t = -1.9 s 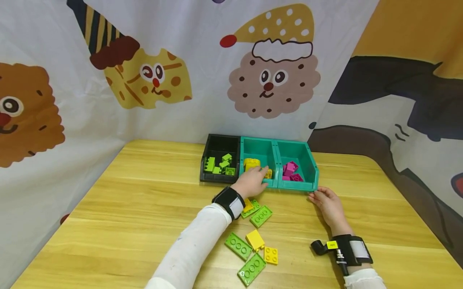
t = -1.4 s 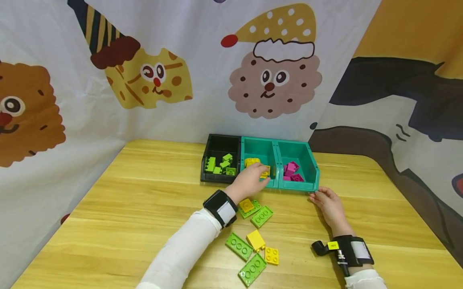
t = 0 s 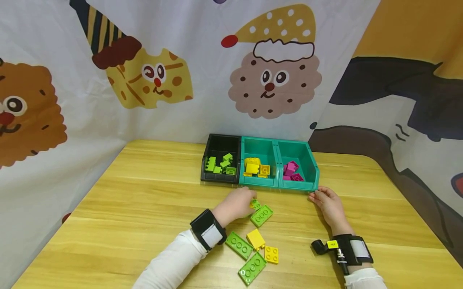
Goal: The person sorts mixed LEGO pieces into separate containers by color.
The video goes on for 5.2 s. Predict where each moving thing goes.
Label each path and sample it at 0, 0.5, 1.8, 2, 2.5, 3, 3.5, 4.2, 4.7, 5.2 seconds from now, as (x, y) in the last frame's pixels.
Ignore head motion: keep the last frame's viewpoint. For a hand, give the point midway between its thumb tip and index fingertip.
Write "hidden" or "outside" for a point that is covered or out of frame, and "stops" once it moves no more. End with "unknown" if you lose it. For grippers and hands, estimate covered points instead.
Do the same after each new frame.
small yellow square plate: (250, 205) (252, 205) (254, 191) (255, 183) (257, 167) (256, 169) hidden hidden (247, 174) (247, 174)
left hand: (258, 207) (257, 208) (261, 191) (262, 182) (260, 168) (258, 171) (260, 175) (263, 178) (254, 187) (258, 207)

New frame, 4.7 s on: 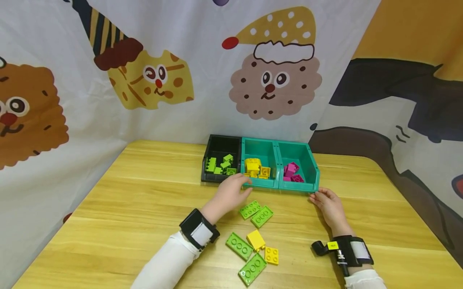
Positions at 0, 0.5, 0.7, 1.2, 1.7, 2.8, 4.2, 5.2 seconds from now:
lime green rectangular plate: (239, 246) (239, 246) (239, 246) (239, 246) (244, 249) (241, 238) (224, 167) (227, 165)
left hand: (255, 188) (258, 208) (258, 217) (255, 240) (249, 254) (242, 246) (229, 167) (228, 166)

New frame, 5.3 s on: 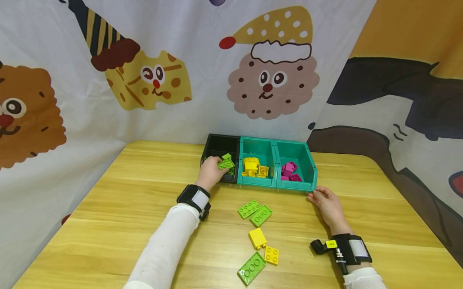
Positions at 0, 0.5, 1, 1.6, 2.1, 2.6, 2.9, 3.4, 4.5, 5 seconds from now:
lime green rectangular plate: (249, 209) (249, 209) (249, 209) (249, 209) (251, 211) (251, 209) (251, 209) (249, 206) (223, 168) (220, 158)
left hand: (227, 166) (228, 165) (237, 167) (260, 205) (256, 214) (253, 211) (251, 211) (248, 208) (221, 179) (218, 169)

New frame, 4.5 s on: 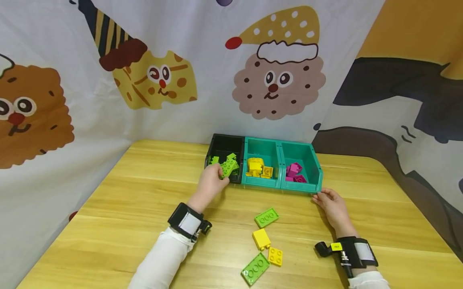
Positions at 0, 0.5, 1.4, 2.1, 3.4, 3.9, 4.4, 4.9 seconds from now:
lime green rectangular plate: (228, 168) (225, 158) (228, 154) (220, 154) stops
left hand: (226, 179) (223, 169) (225, 160) (228, 160) (270, 195) (275, 211) (276, 218) (275, 221)

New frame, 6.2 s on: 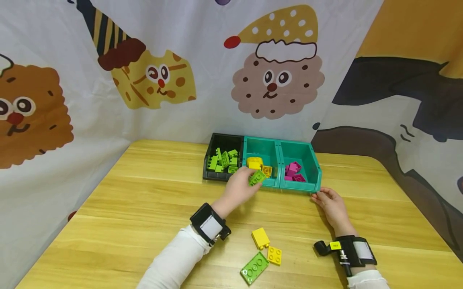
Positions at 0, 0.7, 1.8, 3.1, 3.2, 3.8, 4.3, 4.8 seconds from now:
lime green rectangular plate: (257, 178) (227, 158) (230, 163) stops
left hand: (261, 178) (231, 158) (232, 168) (268, 199) (270, 205) (270, 235) (265, 248) (267, 244)

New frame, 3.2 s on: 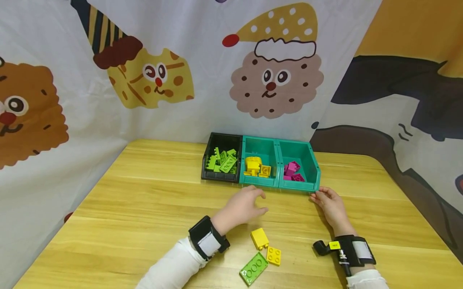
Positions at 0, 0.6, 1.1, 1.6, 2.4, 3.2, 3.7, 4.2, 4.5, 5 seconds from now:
tall yellow brick: (260, 238) (260, 238) (262, 242) (263, 237) (266, 207) (255, 167) (260, 167) (262, 171) stops
left hand: (269, 205) (269, 235) (264, 249) (266, 244) (272, 208) (258, 167) (264, 166) (265, 174) (267, 178) (269, 176)

